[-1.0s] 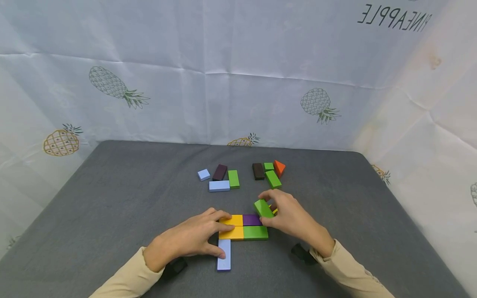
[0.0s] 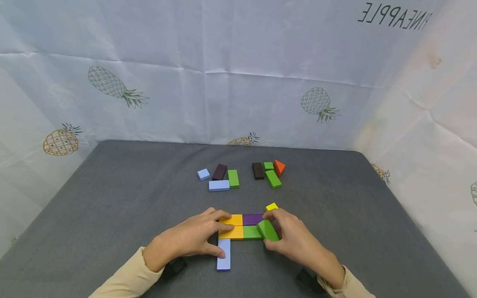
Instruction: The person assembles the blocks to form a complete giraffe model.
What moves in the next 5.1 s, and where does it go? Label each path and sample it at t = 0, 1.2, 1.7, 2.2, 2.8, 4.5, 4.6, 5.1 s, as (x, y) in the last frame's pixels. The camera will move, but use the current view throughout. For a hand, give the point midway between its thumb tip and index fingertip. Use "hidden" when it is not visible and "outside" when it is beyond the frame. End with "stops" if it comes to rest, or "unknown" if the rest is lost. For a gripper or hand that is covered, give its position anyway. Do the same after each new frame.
green rectangular block: (268, 231) (270, 253) (269, 255) (265, 252) stops
right hand: (264, 234) (265, 249) (271, 259) (267, 257) (261, 230) (270, 219) (271, 220) (274, 220)

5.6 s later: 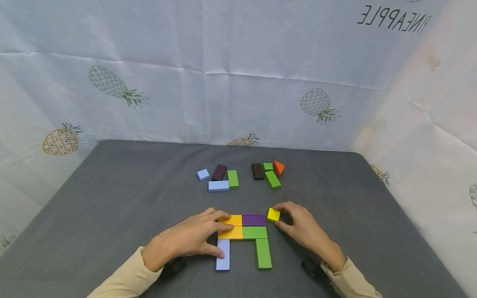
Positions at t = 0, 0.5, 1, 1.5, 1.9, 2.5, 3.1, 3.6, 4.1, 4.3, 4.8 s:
yellow square block: (274, 215) (270, 216) (264, 219) (255, 226) (248, 237) (235, 255) (227, 273) (228, 281) (227, 281) stops
right hand: (275, 219) (272, 219) (265, 222) (256, 231) (248, 241) (235, 261) (227, 281) (229, 289) stops

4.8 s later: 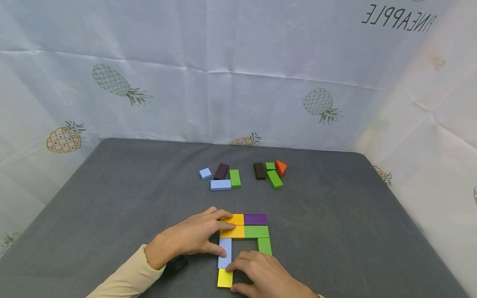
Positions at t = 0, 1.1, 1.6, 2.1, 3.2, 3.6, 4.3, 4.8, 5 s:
left hand: (230, 244) (230, 244) (231, 246) (230, 253) stops
right hand: (228, 288) (238, 266) (243, 251) (244, 225) (227, 192) (220, 185) (208, 180) (203, 177) (201, 177)

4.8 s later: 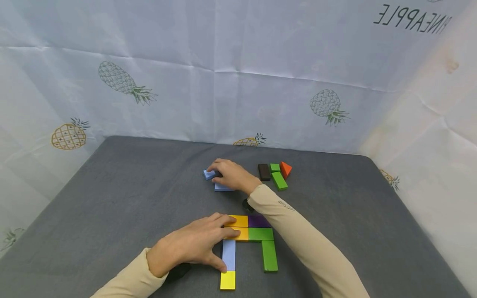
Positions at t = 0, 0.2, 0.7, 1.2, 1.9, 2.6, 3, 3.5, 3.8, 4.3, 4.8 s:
light blue square block: (209, 174) (210, 174) (208, 176) (208, 172) (224, 170) (236, 177) (244, 182) (251, 190) (254, 194) (257, 199) (260, 209)
right hand: (208, 177) (206, 177) (203, 178) (203, 175) (220, 172) (233, 180) (242, 184) (249, 193) (251, 197) (253, 202) (254, 214)

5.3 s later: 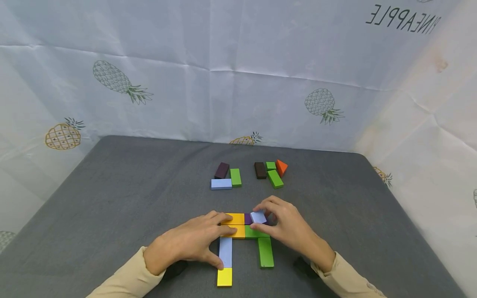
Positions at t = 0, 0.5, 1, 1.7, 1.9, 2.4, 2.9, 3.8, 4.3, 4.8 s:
light blue square block: (259, 218) (263, 235) (266, 251) (271, 266) (271, 270) (268, 277) stops
right hand: (252, 223) (256, 241) (259, 259) (263, 274) (263, 279) (265, 284) (266, 287) (268, 283) (268, 283) (268, 278)

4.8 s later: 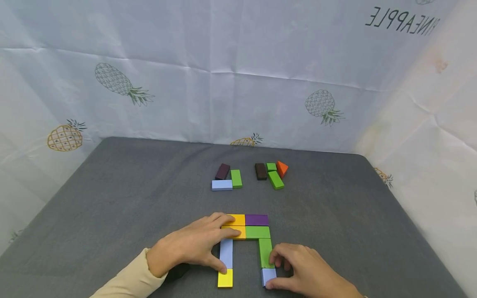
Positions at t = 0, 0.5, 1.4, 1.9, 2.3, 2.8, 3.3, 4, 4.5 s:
green rectangular block: (277, 180) (277, 180) (277, 180) (277, 180) (275, 178) (275, 179) (277, 185) (278, 195) (279, 200)
right hand: (268, 279) (272, 230) (273, 196) (273, 186) (272, 181) (272, 181) (272, 186) (275, 198) (276, 204)

